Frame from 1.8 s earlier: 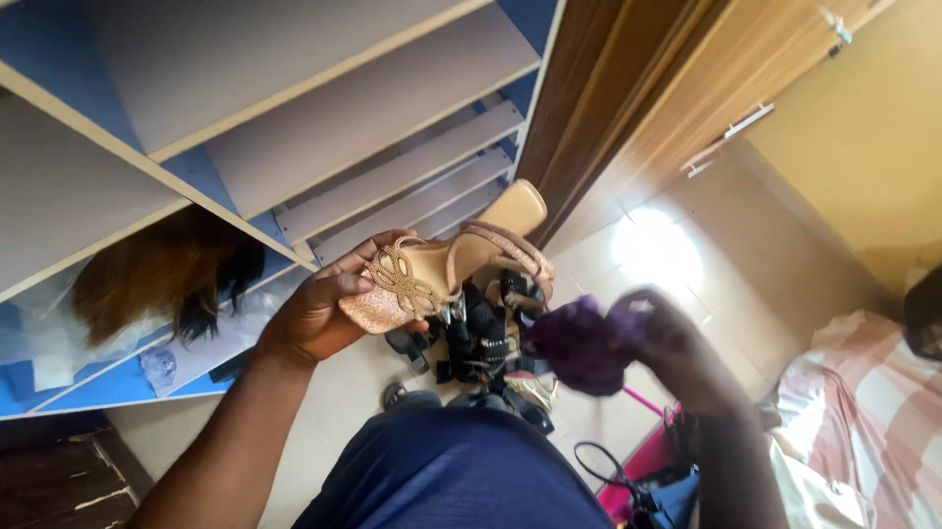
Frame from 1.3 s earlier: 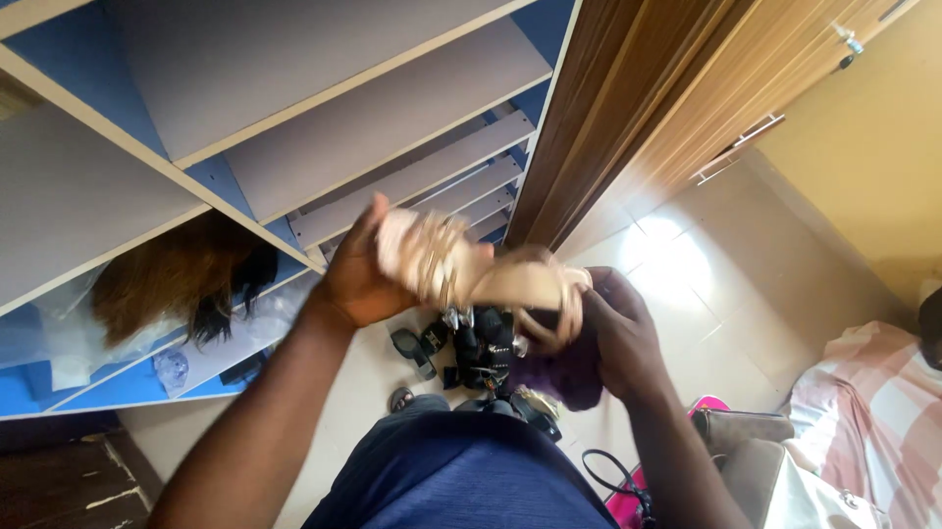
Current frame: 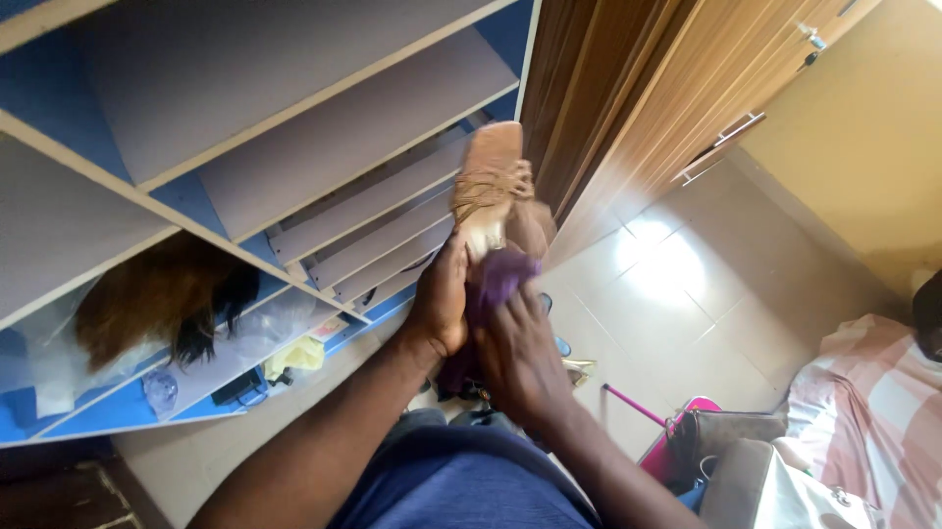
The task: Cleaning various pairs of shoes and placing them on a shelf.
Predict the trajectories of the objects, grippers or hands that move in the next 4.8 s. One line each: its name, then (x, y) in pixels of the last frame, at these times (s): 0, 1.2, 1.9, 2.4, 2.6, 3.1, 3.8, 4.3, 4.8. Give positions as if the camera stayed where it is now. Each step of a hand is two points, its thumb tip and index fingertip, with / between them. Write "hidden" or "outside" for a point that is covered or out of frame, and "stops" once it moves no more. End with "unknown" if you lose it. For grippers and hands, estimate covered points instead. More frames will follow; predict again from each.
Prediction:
rose-gold strappy heeled sandal: (487, 220) (478, 205) (455, 215) (461, 240) (492, 212) (505, 246) (502, 234) (483, 274) (444, 258)
purple cloth: (500, 282) (506, 306) (475, 349) (569, 372) (508, 255) (534, 239) (524, 258) (516, 276) (676, 260)
left hand: (458, 226)/(509, 237) (445, 201)/(482, 186) (412, 202)/(471, 201) (419, 221)/(470, 208) (451, 229)/(503, 215) (474, 269)/(509, 244) (466, 251)/(498, 226) (448, 237)/(487, 217) (392, 227)/(445, 214)
right hand: (478, 335)/(482, 287) (510, 323)/(504, 293) (488, 331)/(475, 309) (576, 334)/(574, 311) (492, 312)/(493, 275) (480, 311)/(477, 264) (508, 302)/(488, 262) (491, 321)/(475, 285) (647, 276)/(657, 249)

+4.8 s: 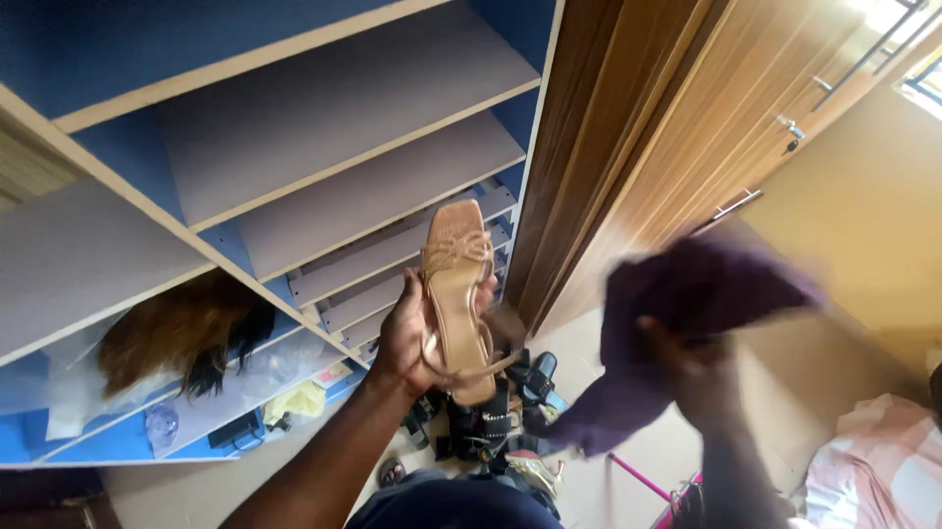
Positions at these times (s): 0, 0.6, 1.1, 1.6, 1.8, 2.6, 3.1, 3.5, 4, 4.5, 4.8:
rose-gold strappy heeled sandal: (458, 301) (497, 376) (486, 363) (506, 347) (521, 332) (505, 388) (496, 337) (468, 313) (451, 299) (479, 278) (465, 281)
purple cloth: (677, 316) (625, 321) (649, 362) (641, 371) (589, 382) (612, 303) (548, 336) (568, 320) (576, 447) (539, 339) (547, 387)
left hand: (413, 269)/(461, 261) (503, 364)/(515, 307) (490, 348)/(492, 301) (508, 352)/(512, 289) (522, 345)/(526, 282) (514, 341)/(519, 291) (498, 346)/(511, 278) (457, 294)/(482, 264) (448, 275)/(468, 279) (459, 268)/(497, 272) (450, 257)/(484, 260)
right hand: (650, 330)/(660, 305) (638, 295)/(635, 285) (659, 323)/(665, 308) (668, 328)/(662, 323) (592, 335)/(594, 313) (525, 329)/(534, 310) (544, 321)/(555, 300) (527, 336)/(532, 310) (529, 344)/(518, 320) (534, 317)/(544, 302) (539, 349)/(533, 324)

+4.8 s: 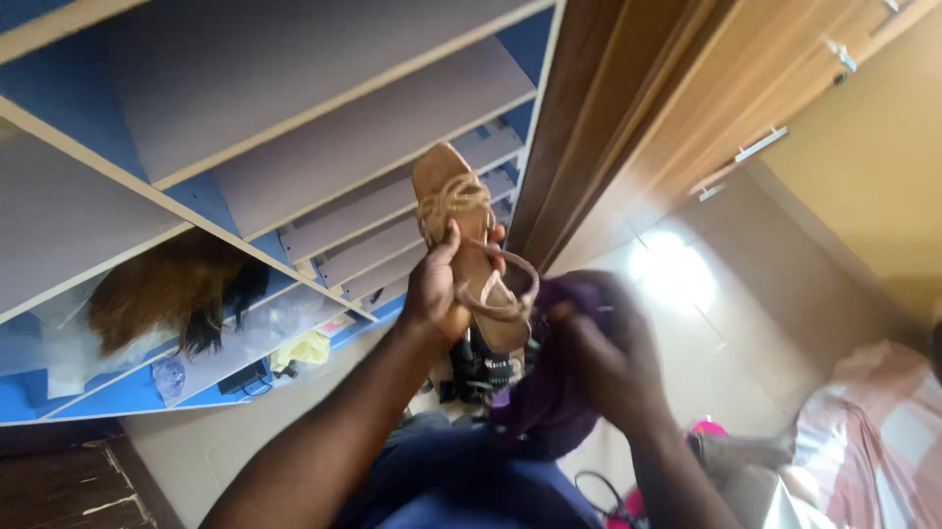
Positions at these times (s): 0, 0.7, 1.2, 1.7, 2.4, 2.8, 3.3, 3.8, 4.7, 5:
rose-gold strappy heeled sandal: (468, 247) (445, 271) (423, 268) (409, 243) (466, 258) (439, 238) (460, 243) (487, 280) (394, 222) (446, 238)
purple cloth: (556, 367) (546, 324) (575, 309) (502, 304) (505, 352) (495, 361) (503, 377) (529, 359) (501, 377) (503, 330)
left hand: (451, 221)/(489, 224) (450, 254)/(473, 268) (422, 250)/(447, 267) (403, 223)/(423, 234) (447, 248)/(483, 247) (408, 251)/(468, 252) (441, 246)/(499, 232) (508, 283)/(514, 245) (401, 204)/(414, 215) (434, 243)/(464, 235)
right hand: (549, 327)/(543, 299) (547, 290)/(539, 260) (538, 302)/(537, 236) (504, 284)/(506, 239) (522, 323)/(526, 298) (504, 343)/(497, 325) (507, 365)/(511, 345) (509, 373)/(520, 338) (508, 400)/(499, 345) (493, 338)/(496, 297)

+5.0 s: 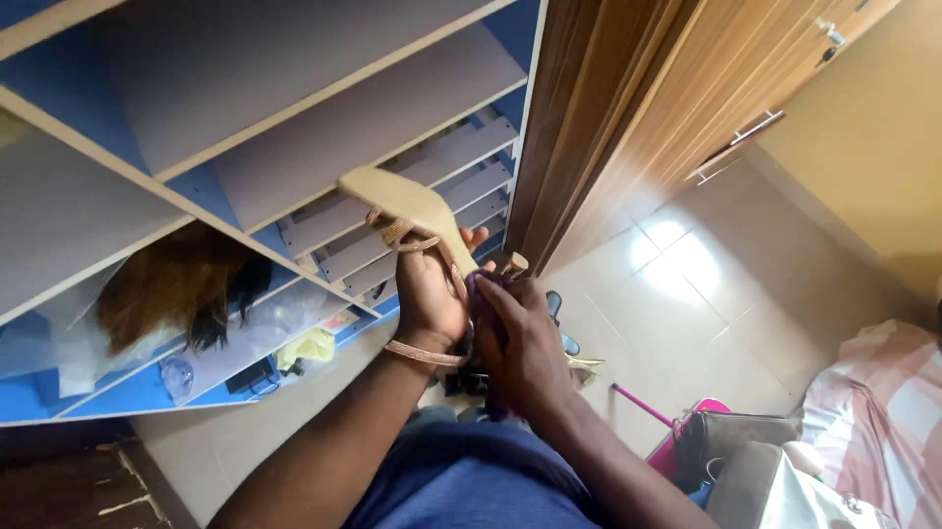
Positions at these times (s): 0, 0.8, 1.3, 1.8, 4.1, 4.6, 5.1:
rose-gold strappy heeled sandal: (430, 223) (418, 212) (389, 203) (346, 235) hidden (399, 265) (385, 3)
purple cloth: (489, 309) (495, 328) (437, 310) (400, 351) hidden hidden (498, 289)
left hand: (417, 228)/(447, 220) (407, 226)/(449, 208) (367, 204)/(422, 172) (325, 210)/(382, 199) unknown
right hand: (479, 317)/(480, 277) (478, 363)/(468, 310) (436, 334)/(446, 297) (425, 321)/(432, 295) unknown

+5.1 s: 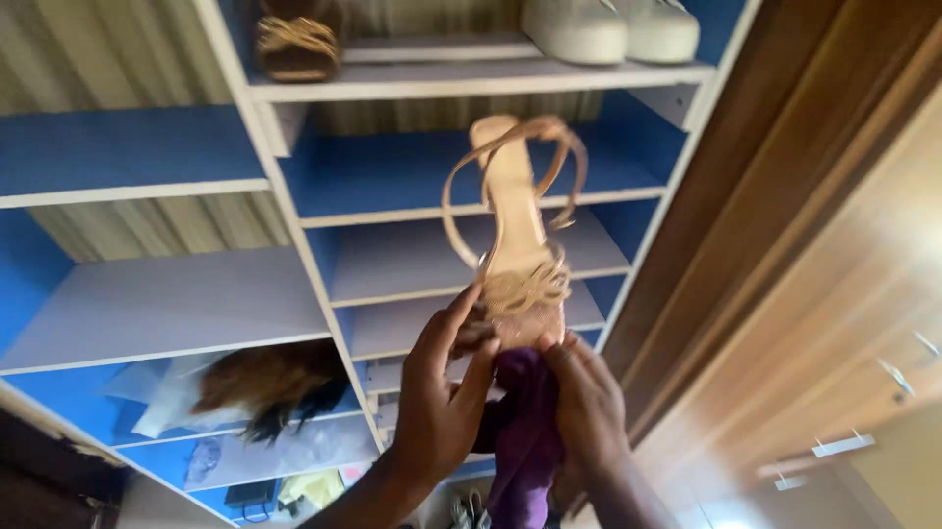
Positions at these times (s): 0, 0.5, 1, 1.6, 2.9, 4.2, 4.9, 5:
rose-gold strappy heeled sandal: (518, 235) (388, 63) (333, 24) (343, 28) hidden hidden hidden hidden
purple cloth: (525, 426) (417, 333) (392, 243) (395, 236) (539, 466) outside outside outside
left hand: (492, 345)/(477, 281) (380, 164)/(383, 115) (345, 81)/(338, 55) (363, 85)/(350, 71) (505, 469)/(540, 480) outside (479, 528)/outside outside
right hand: (553, 339)/(529, 334) (439, 139)/(418, 142) (368, 56)/(352, 64) (376, 60)/(367, 69) (540, 502)/(552, 475) outside outside outside

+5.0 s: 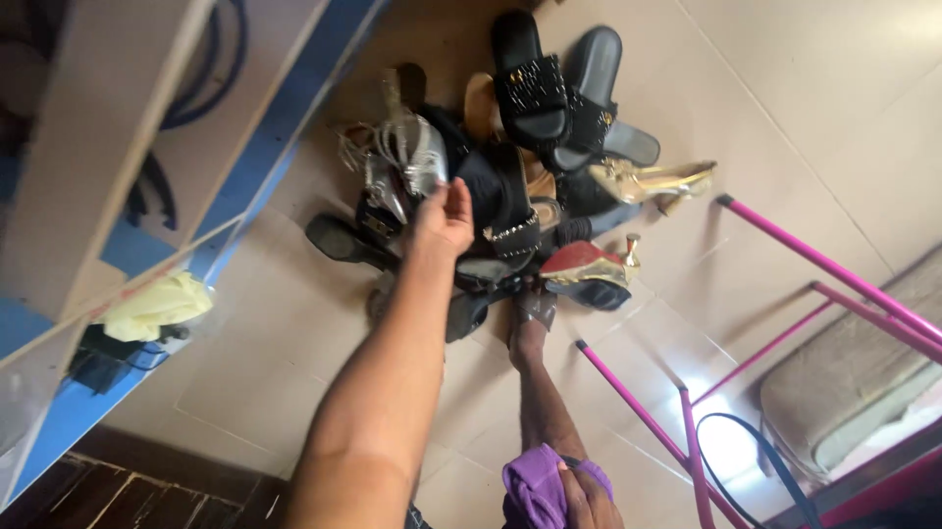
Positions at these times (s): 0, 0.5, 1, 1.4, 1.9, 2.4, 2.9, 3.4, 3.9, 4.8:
purple cloth: (545, 485) (551, 496) outside hidden hidden hidden hidden hidden hidden hidden
silver pointed heel with red sole: (414, 150) (472, 200) outside hidden hidden hidden hidden hidden hidden hidden
left hand: (433, 179)/(443, 180) (457, 292)/(457, 289) outside unknown
right hand: (557, 481)/(567, 456) (559, 515)/(579, 460) outside unknown

